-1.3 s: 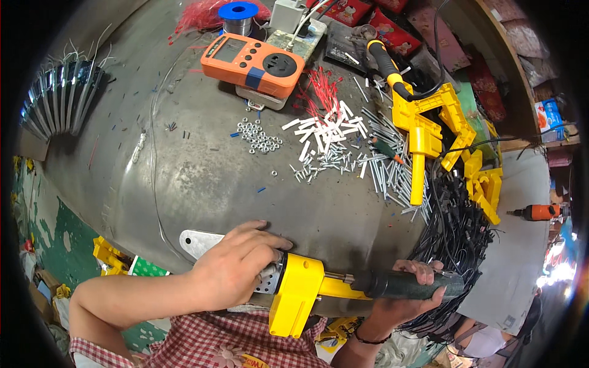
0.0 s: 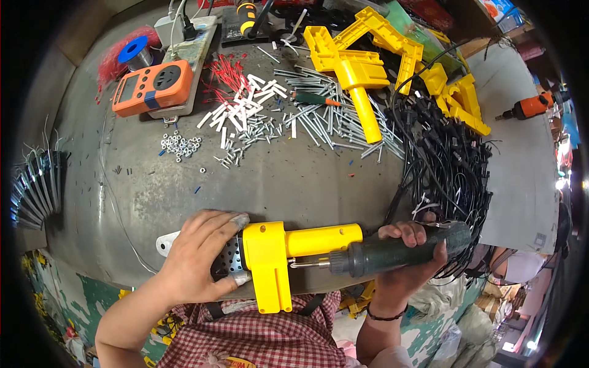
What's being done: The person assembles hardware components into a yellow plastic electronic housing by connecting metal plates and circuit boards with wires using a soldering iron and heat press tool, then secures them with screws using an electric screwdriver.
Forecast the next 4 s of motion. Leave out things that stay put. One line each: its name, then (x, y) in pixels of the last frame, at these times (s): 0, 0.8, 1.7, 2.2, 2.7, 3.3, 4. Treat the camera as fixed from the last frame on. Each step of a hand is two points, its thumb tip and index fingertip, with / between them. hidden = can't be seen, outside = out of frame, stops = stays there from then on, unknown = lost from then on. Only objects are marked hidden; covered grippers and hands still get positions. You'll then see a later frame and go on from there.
yellow plastic heat tool with metal plate: (267, 250) (271, 252) (265, 249) (264, 248) (265, 250) (257, 246) (130, 235)
dark green electric screwdriver: (396, 252) (397, 256) (389, 250) (389, 252) (386, 254) (384, 246) (475, 166)
left hand: (238, 275)/(239, 222) (241, 274)/(248, 224) (224, 272)/(217, 266) (230, 271)/(221, 267) (230, 271)/(225, 262) (226, 268)/(222, 263) (123, 266)/(115, 242)
right hand: (446, 244)/(435, 214) (444, 254)/(437, 224) (437, 245)/(427, 213) (437, 249)/(429, 220) (438, 246)/(427, 220) (434, 234)/(417, 210) (361, 157)/(362, 143)

